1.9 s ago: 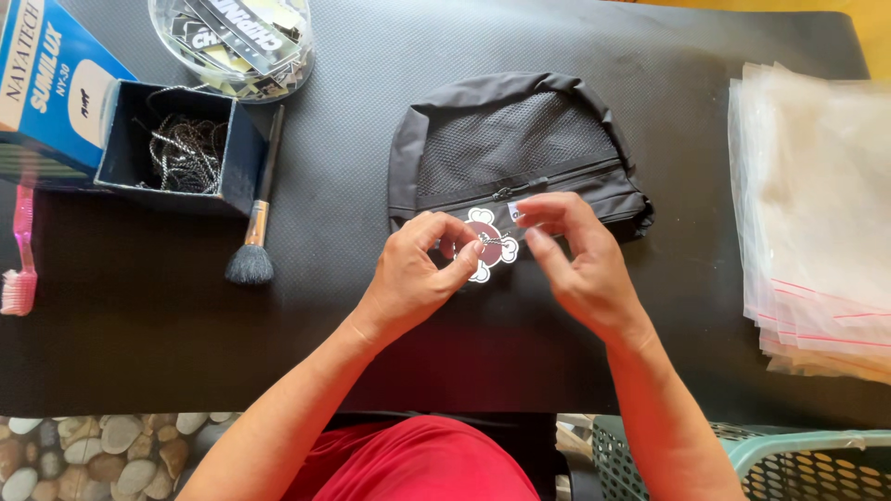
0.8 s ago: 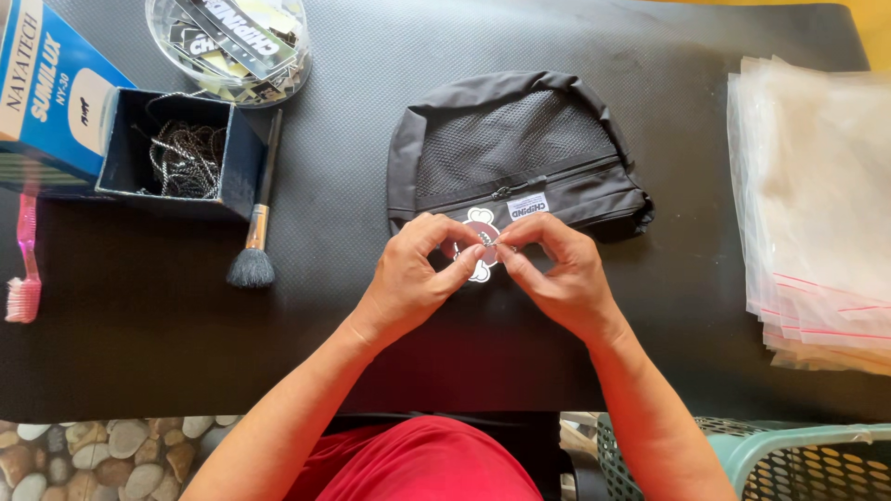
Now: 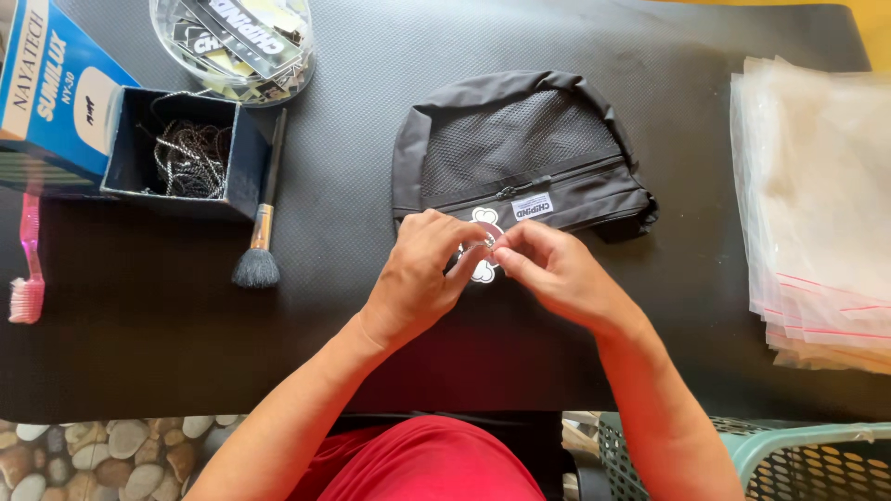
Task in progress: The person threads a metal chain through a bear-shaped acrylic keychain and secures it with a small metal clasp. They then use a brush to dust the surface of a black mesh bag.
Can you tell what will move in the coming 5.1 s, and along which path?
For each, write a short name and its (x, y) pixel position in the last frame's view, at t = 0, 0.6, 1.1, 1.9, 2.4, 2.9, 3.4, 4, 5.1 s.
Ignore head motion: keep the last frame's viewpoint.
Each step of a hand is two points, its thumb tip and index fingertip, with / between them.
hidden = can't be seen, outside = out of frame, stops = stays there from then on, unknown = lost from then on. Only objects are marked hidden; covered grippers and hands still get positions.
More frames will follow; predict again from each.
maroon and white keychain with metal chain: (483, 245) (476, 240) (473, 235) stops
left hand: (486, 246)/(490, 243) (468, 245)/(473, 247) (469, 239)/(470, 237) (471, 245)/(462, 250) (471, 247)/(466, 250) (468, 249)/(463, 251) (464, 252)/(456, 254) stops
right hand: (500, 252)/(496, 255) (499, 250)/(491, 240) (492, 247)/(485, 227) (477, 248)/(466, 238) (475, 249)/(468, 241) (476, 244)/(472, 238) (472, 247)/(468, 243) (469, 243)/(470, 236) (472, 253)/(467, 245)

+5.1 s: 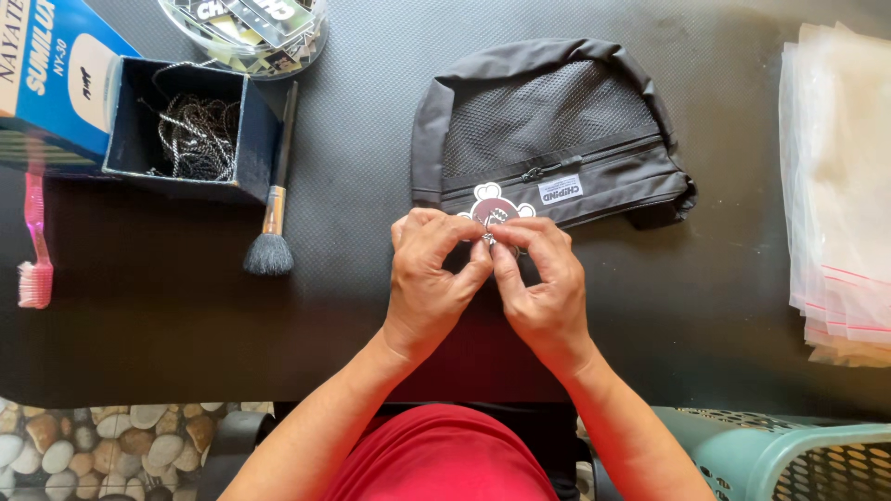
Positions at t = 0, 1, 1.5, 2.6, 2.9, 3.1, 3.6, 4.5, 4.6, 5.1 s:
left hand: (483, 242)/(486, 241) (490, 239)/(487, 230) (490, 235)/(489, 233) (482, 231)/(486, 226) (484, 233)/(487, 231) (487, 235)/(489, 233) (496, 242)/(495, 236) (503, 233)/(502, 234) (506, 235)/(505, 234) (499, 229)/(501, 232)
right hand: (497, 242)/(492, 234) (502, 232)/(501, 230) (496, 234)/(499, 236) (490, 231)/(498, 223) (491, 235)/(497, 227) (497, 234)/(500, 228) (512, 233)/(509, 230) stops

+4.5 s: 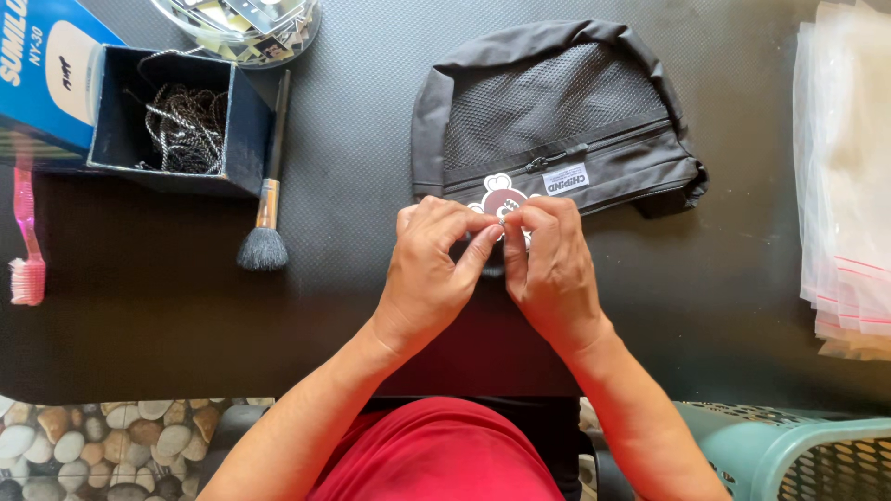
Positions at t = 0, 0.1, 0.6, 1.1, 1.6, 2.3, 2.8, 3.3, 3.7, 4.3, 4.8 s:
right hand: (511, 224)/(514, 219) (512, 222)/(515, 217) (512, 225)/(515, 220) (508, 231)/(512, 225) (513, 233)/(520, 230) (517, 227)/(522, 224) (520, 220)/(532, 204) (510, 231)/(516, 225) (517, 224)/(522, 223) (516, 223)/(518, 211) (517, 221)/(521, 222)

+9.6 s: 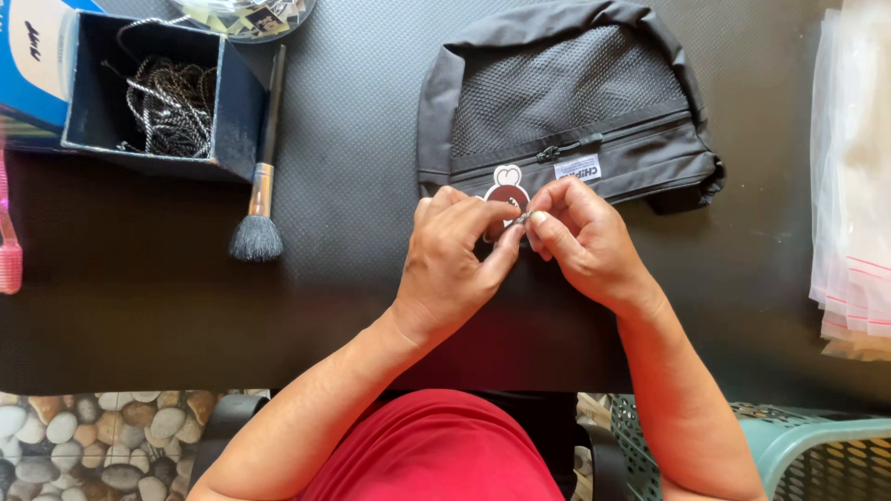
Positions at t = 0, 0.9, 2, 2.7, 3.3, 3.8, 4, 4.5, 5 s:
maroon and white keychain with metal chain: (507, 206) (500, 212) (523, 220) (573, 198) (532, 169) (543, 269) stops
black mesh bag: (562, 111) (562, 111) (562, 111) (562, 111) (570, 123) (562, 117) (563, 116) (577, 123) (577, 123)
black makeup brush: (266, 159) (266, 159) (266, 159) (266, 159) (266, 159) (266, 159) (266, 159) (266, 159) (263, 183)
left hand: (521, 226)/(519, 219) (511, 230)/(509, 235) (462, 216)/(483, 174) (455, 193)/(478, 168) (483, 242)/(465, 190) (456, 196)/(450, 203) (476, 210)/(453, 194) (322, 225)/(248, 207) (250, 266)/(241, 261)
right hand: (536, 214)/(532, 216) (519, 225)/(519, 222) (510, 214)/(528, 168) (542, 153)/(536, 156) (517, 129)/(519, 133) (574, 228)/(586, 169) (577, 226)/(578, 186) (571, 280)/(579, 252) (509, 319)/(506, 289)

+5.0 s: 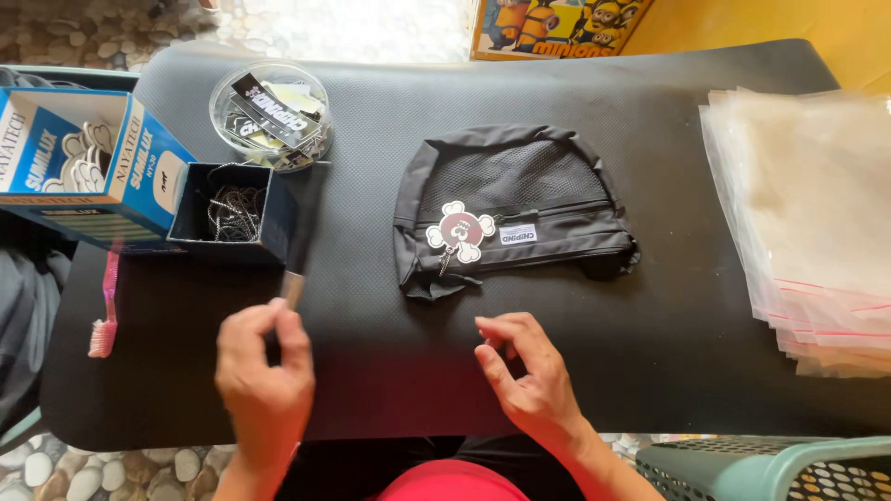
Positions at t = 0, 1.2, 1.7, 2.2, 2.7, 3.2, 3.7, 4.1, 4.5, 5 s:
black makeup brush: (298, 257) (602, 280) (463, 303) (512, 304) (498, 281) (564, 201) (491, 210) (532, 194) (598, 207) (599, 220)
left hand: (286, 316)/(280, 313) (503, 364)/(510, 280) (436, 289)/(412, 235) (443, 284)/(430, 238) (433, 271)/(430, 248) (430, 271)/(430, 252) (432, 268)/(431, 249) (431, 271)/(427, 253) (455, 231)/(446, 216) (491, 213)/(480, 203)
right hand: (482, 350)/(478, 326) (590, 268)/(593, 257) (444, 301)/(445, 281) (495, 307)/(482, 279) (490, 291)/(492, 264) (555, 199)/(553, 190) (480, 219)/(472, 204) (523, 187)/(520, 187) (592, 199)/(597, 193) (591, 217)/(597, 204)

